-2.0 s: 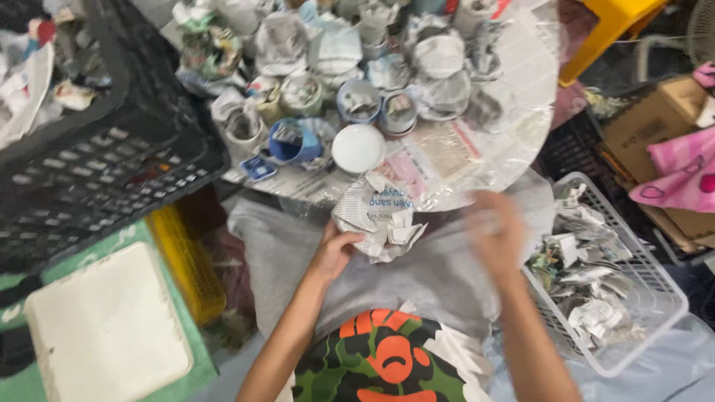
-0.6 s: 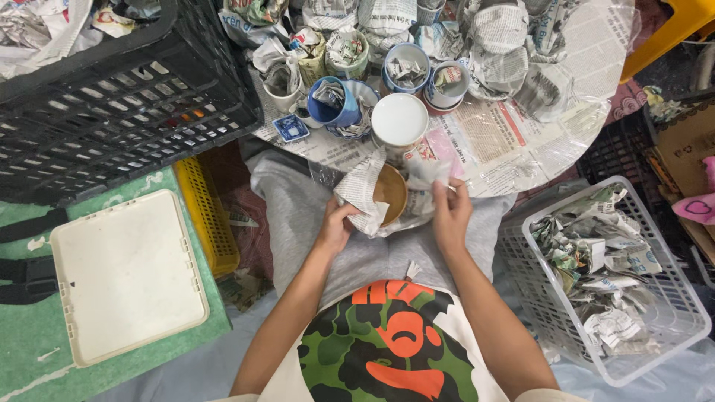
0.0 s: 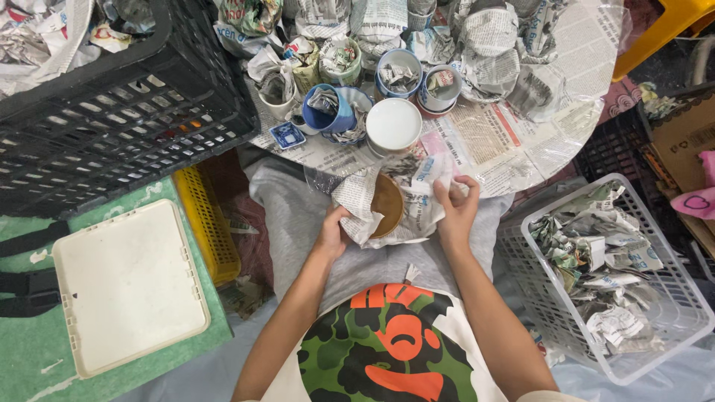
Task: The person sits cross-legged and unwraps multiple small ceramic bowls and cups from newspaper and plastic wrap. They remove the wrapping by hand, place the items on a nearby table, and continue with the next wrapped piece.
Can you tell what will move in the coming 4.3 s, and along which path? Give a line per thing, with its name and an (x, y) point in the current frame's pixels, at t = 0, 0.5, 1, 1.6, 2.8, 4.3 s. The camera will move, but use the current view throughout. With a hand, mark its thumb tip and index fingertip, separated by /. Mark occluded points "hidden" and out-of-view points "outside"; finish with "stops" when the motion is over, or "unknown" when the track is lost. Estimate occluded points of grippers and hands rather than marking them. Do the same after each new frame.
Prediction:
brown ceramic bowl: (382, 204) (376, 200) (376, 201) (417, 192) (456, 141) (464, 145)
newspaper sheet with blue headline: (393, 201) (389, 202) (373, 211) (374, 208) (368, 203) (370, 210)
left hand: (349, 209)/(357, 195) (336, 191)/(358, 185) (336, 189)/(360, 187) (355, 213)/(358, 201) (333, 233)/(326, 204) (332, 198)/(336, 177)
right hand: (437, 185)/(455, 178) (419, 203)/(431, 202) (399, 204)/(408, 191) (436, 173)/(437, 171) (475, 136)/(497, 131) (431, 196)/(438, 151)

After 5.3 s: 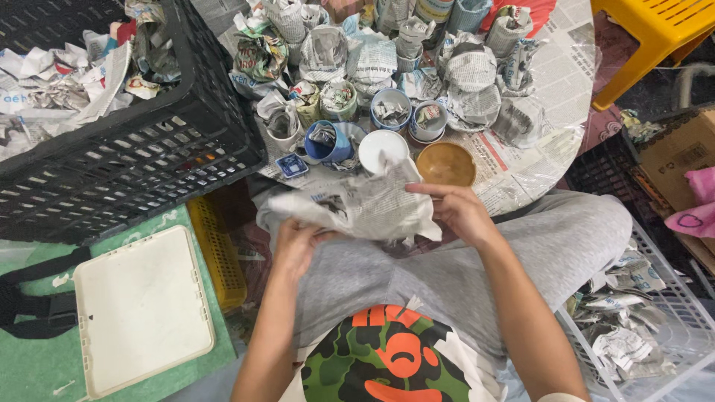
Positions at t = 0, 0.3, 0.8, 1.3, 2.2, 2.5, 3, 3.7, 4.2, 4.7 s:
newspaper sheet with blue headline: (363, 207) (353, 188) (337, 195) (382, 225) (384, 237) (388, 219) (390, 224) (395, 232) (404, 255) (397, 250)
left hand: (321, 218)/(323, 210) (317, 214)/(309, 200) (357, 217)/(354, 200) (376, 235)/(374, 222) (365, 224)/(373, 225) (359, 226)/(341, 199) (378, 250)/(354, 198) (379, 247)/(377, 229) (367, 251)/(389, 251) (391, 256)/(402, 250)
right hand: (439, 209)/(409, 187) (412, 207)/(403, 198) (403, 208)/(405, 218) (404, 229)/(403, 177) (402, 223)/(403, 189) (406, 205)/(421, 203) (404, 238)/(398, 194) (407, 217)/(405, 208) (418, 246)/(413, 241) (407, 218)/(401, 209)

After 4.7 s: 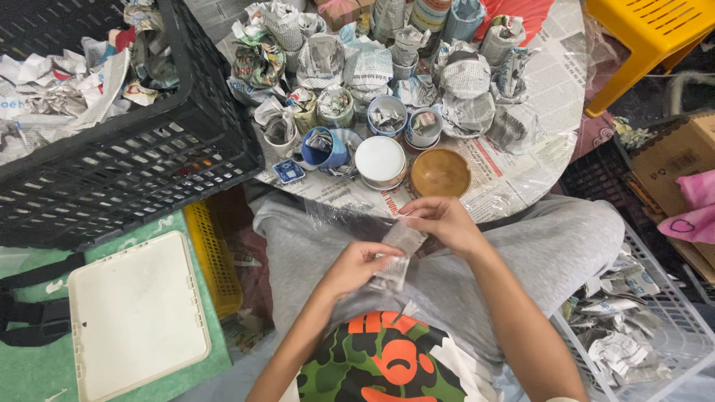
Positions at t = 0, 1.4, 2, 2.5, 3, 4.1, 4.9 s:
newspaper sheet with blue headline: (398, 255) (431, 194) (452, 166) (449, 168) (448, 170) (449, 172) (454, 167)
crumpled newspaper wrapper: (465, 74) (465, 74) (465, 74) (465, 74) (465, 74) (519, 43) (436, 155)
left hand: (392, 260)/(402, 255) (417, 205)/(419, 195) (434, 219)/(438, 198) (423, 217)/(441, 183) (428, 204)/(452, 175) (429, 219)/(455, 181) (418, 201)/(410, 185)
right hand: (408, 223)/(402, 213) (442, 188)/(454, 175) (447, 173)/(454, 169) (446, 178)/(452, 167) (477, 125)/(492, 131) (514, 65)/(547, 36) (453, 162)/(444, 151)

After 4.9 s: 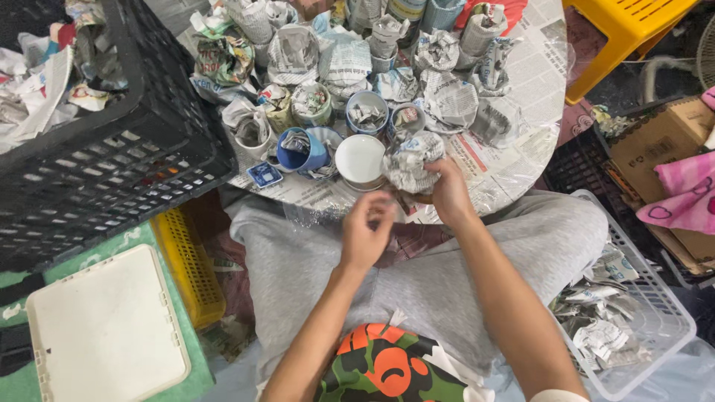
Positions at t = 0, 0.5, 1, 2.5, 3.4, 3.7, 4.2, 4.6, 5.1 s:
crumpled newspaper wrapper: (413, 161) (389, 198) (387, 200) (386, 185) (380, 170) (380, 171) (378, 172) (383, 172) (379, 180)
left hand: (396, 210)/(388, 193) (371, 208)/(372, 182) (367, 200)/(373, 186) (386, 211)/(380, 192) (388, 193)/(382, 175) (388, 186)/(377, 170) (377, 183)/(376, 176) (381, 187)/(381, 181) (370, 184)/(373, 180)
right hand: (431, 167)/(422, 155) (406, 193)/(394, 180) (397, 208)/(388, 189) (423, 162)/(411, 150) (403, 197)/(398, 172) (397, 216)/(389, 181) (399, 202)/(400, 155) (412, 169)/(420, 146) (421, 168)/(422, 150)

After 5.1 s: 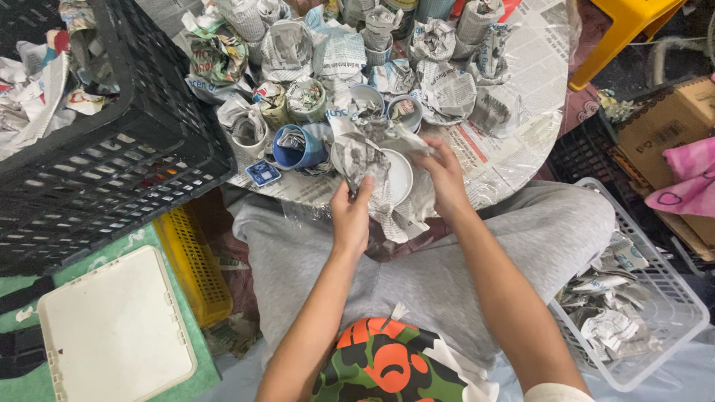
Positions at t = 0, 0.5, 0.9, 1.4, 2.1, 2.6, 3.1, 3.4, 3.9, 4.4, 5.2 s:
crumpled newspaper wrapper: (378, 173) (374, 179) (377, 173) (364, 195) (383, 231) (384, 227) (398, 231) (394, 223) (393, 219) (360, 224) (349, 198)
small white ceramic bowl: (393, 176) (389, 173) (393, 176) (428, 149) (428, 165) stops
left hand: (368, 179)/(372, 174) (357, 175)/(367, 171) (351, 175)/(361, 171) (360, 203)/(349, 185) (365, 223)/(366, 205) (347, 228)/(352, 210) (361, 258)/(379, 240) (374, 236)/(373, 227) (369, 234)/(378, 216) (333, 211)/(348, 209) (356, 219)/(356, 212)
right hand: (420, 160)/(421, 143) (414, 160)/(404, 155) (407, 164)/(404, 169) (449, 140)/(441, 145) (443, 155)/(459, 144) (403, 215)/(392, 195) (420, 192)/(409, 197) (404, 196)/(395, 184) (394, 199)/(400, 174) (365, 258)/(357, 225) (356, 228)/(359, 182)

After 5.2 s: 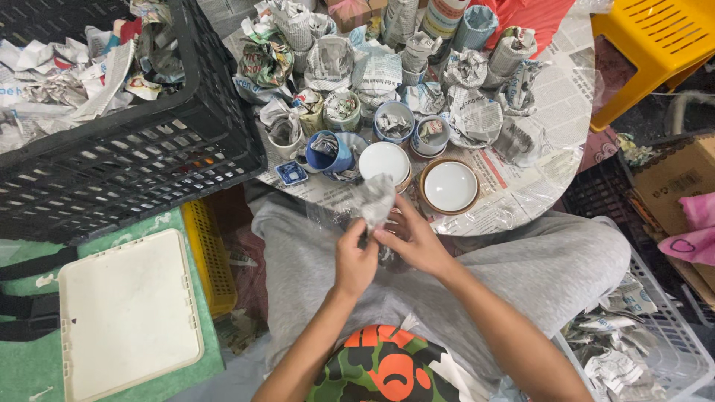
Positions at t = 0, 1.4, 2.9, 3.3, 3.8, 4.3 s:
crumpled newspaper wrapper: (374, 207) (589, 305) hidden hidden hidden hidden
newspaper-wrapped ceramic piece: (520, 141) (520, 141) (512, 129) (509, 148) (501, 138) (409, 211)
left hand: (379, 228)/(380, 221) (396, 259)/(399, 246) (385, 264)/(388, 252) (385, 261)/(387, 247) (406, 212)/(408, 197) (408, 221)/(402, 200)
right hand: (378, 236)/(385, 193) (584, 321)/(590, 315) (489, 146)/(536, 114) (498, 151)/(543, 131) (538, 120)/(488, 118) (431, 190)/(406, 200)

